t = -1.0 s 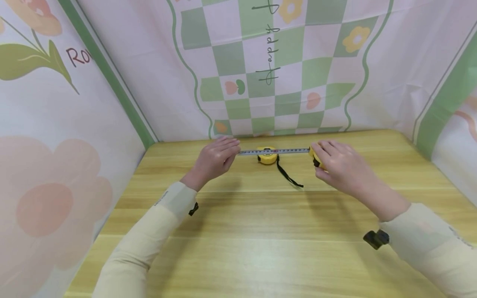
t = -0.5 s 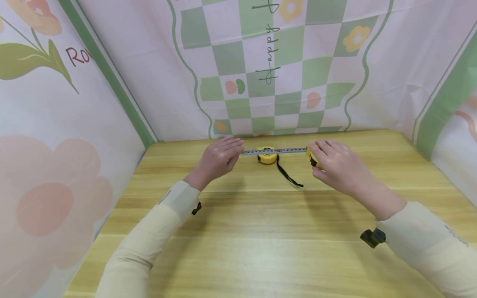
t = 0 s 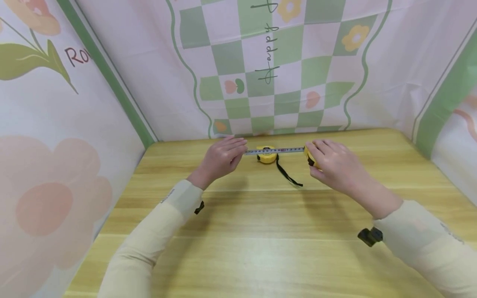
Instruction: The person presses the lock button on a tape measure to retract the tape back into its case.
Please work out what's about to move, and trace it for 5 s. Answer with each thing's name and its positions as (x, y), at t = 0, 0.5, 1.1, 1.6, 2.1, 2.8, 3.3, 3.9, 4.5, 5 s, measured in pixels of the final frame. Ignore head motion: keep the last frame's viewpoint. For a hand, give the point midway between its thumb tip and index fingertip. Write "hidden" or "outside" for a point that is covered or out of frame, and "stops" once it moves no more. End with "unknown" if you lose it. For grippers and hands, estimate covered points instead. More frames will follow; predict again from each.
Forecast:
yellow tape measure: (312, 156) (312, 156) (309, 157) (303, 159) (300, 159) (290, 162) (285, 162) (283, 163) (283, 164) (280, 166)
left hand: (256, 150) (259, 150) (264, 150) (268, 152) (273, 152) (280, 154) (283, 155) (285, 155) (289, 161) (288, 166)
right hand: (319, 156) (319, 156) (316, 157) (311, 158) (307, 159) (298, 163) (294, 164) (291, 164) (289, 164) (286, 168)

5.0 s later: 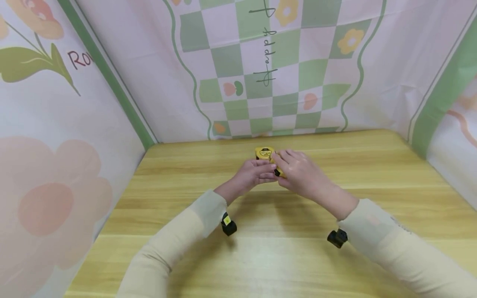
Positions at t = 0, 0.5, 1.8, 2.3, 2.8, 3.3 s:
yellow tape measure: (279, 166) (277, 170) (271, 175) (269, 176) stops
left hand: (287, 166) (286, 169) (275, 174) (272, 176) stops

